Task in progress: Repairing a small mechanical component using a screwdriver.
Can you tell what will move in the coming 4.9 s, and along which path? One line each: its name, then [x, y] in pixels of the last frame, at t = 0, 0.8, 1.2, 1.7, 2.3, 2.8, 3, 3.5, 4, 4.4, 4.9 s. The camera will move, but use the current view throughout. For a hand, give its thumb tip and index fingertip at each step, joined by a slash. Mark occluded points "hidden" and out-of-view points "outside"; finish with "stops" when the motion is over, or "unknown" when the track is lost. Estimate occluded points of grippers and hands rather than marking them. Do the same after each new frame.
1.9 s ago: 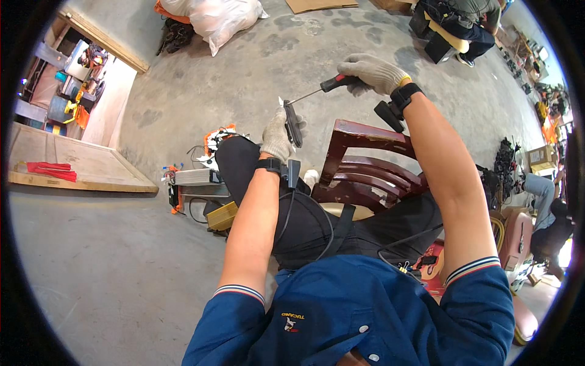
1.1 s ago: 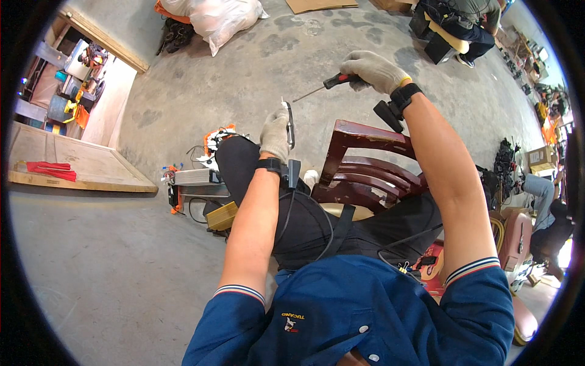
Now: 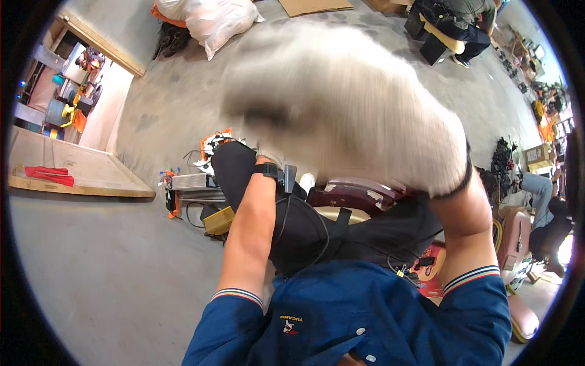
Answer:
black and red screwdriver: [265, 117] [204, 269] [205, 262] [331, 98] [331, 45] [297, 88] [291, 101] [298, 102] [303, 105] [307, 108] [310, 98]
small black and metal mechanical component: hidden [286, 131] [286, 130] [289, 129] [291, 128] [297, 131] [298, 135] [305, 135] [300, 130] [287, 131] [283, 130]
left hand: [280, 114]/[286, 121] [278, 113]/[283, 119] [279, 113]/[284, 118] [278, 109]/[284, 119] [280, 112]/[288, 117] [288, 116]/[293, 119] [289, 114]/[296, 117] [298, 121]/[304, 114] [291, 114]/[299, 115] [276, 118]/[285, 121] [269, 118]/[281, 120]
right hand: [281, 110]/[266, 85] [331, 159]/[321, 142] [339, 149]/[331, 135] [342, 54]/[334, 48] [335, 49]/[339, 58] [303, 99]/[303, 90] [296, 108]/[296, 101] [302, 108]/[307, 104] [311, 113]/[314, 110] [316, 116]/[318, 113] [315, 109]/[318, 103]

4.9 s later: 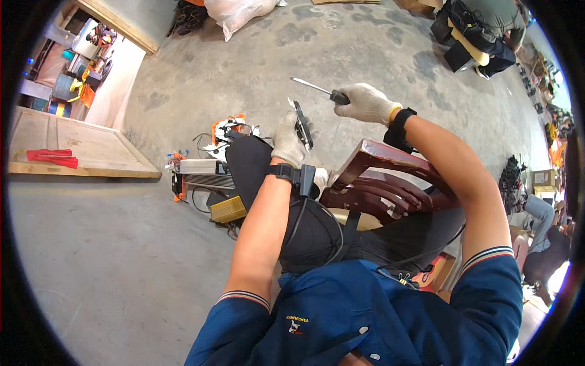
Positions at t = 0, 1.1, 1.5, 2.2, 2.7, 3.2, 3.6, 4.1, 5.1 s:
black and red screwdriver: [335, 96] [365, 86] [357, 91] [356, 91] [354, 92] [353, 93] stops
right hand: [339, 109]/[343, 102] [380, 72]/[378, 72] [372, 82]/[370, 78] [371, 81]/[369, 79] [369, 83]/[367, 82] [369, 79]/[371, 88] [370, 77]/[374, 95] [369, 76]/[373, 93] [371, 77]/[377, 99]

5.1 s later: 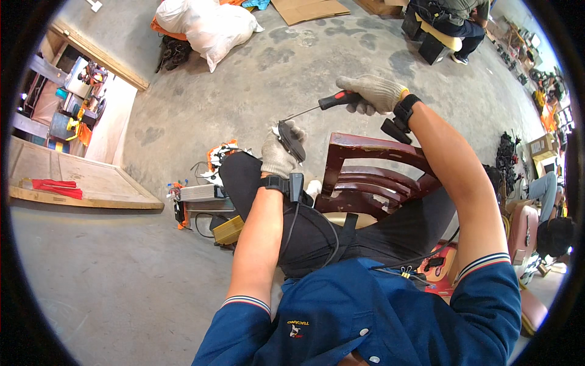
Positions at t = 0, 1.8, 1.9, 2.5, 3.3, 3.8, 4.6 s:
right hand: [339, 81]/[348, 101] [342, 87]/[342, 92] [343, 91]/[343, 94] [343, 89]/[344, 94] [341, 84]/[340, 87] [342, 87]/[341, 88] [345, 88]/[348, 96]

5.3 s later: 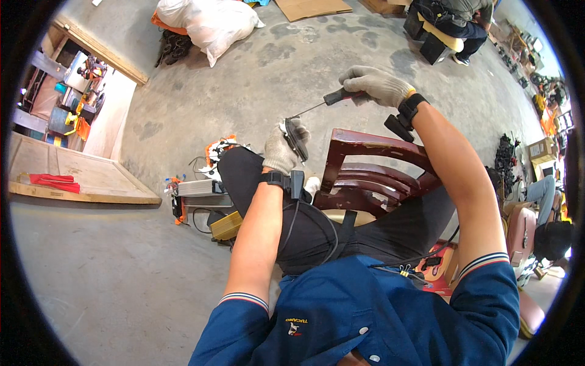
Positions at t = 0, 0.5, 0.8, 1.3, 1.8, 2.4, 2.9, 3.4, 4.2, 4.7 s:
right hand: [345, 84]/[347, 89] [344, 85]/[346, 91] [341, 84]/[341, 84] [345, 77]/[342, 78] [343, 79]/[345, 85] [348, 87]/[343, 84] [345, 80]/[349, 86] stops

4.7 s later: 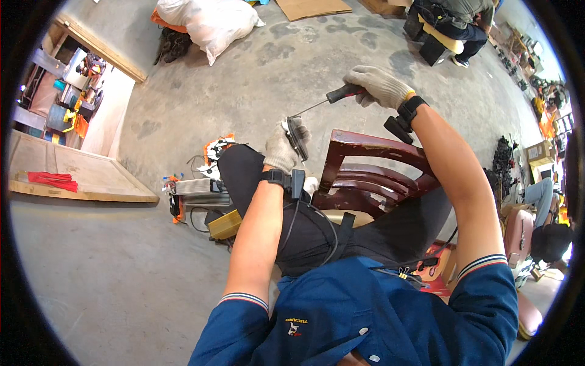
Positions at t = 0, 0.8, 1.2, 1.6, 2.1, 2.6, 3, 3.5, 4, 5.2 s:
black and red screwdriver: [333, 96] [333, 88] [332, 95] [335, 99] [351, 83] [339, 87] [334, 93] stops
small black and metal mechanical component: [296, 139] [297, 140] [291, 147] [292, 150] [298, 140] [291, 127] [293, 131] stops
left hand: [280, 118]/[297, 121] [281, 117]/[298, 119] [275, 123]/[293, 126] [277, 124]/[295, 132] [279, 117]/[297, 123] [274, 106]/[294, 113] [275, 109]/[296, 117] stops
right hand: [349, 80]/[351, 87] [354, 80]/[345, 75] [344, 78]/[346, 84] [342, 81]/[345, 84] [362, 69]/[363, 74] [354, 71]/[354, 78] [347, 83]/[346, 81] [348, 80]/[349, 82] stops

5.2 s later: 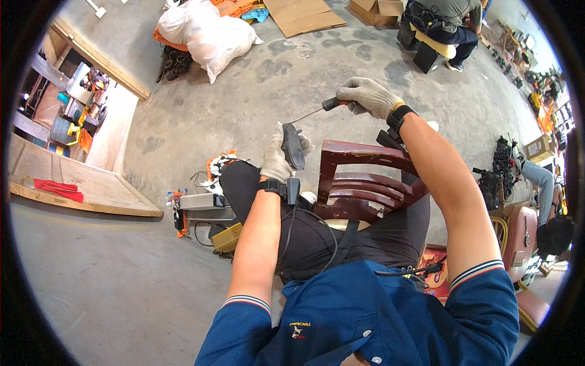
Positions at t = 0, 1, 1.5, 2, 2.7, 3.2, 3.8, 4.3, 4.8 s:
right hand: [338, 91]/[343, 98] [343, 94]/[344, 99] [344, 93]/[343, 97] [345, 90]/[344, 93] [346, 102]/[346, 102] [345, 97]/[345, 100] [346, 96]/[347, 98] [344, 93]/[346, 100] [341, 95]/[340, 91]

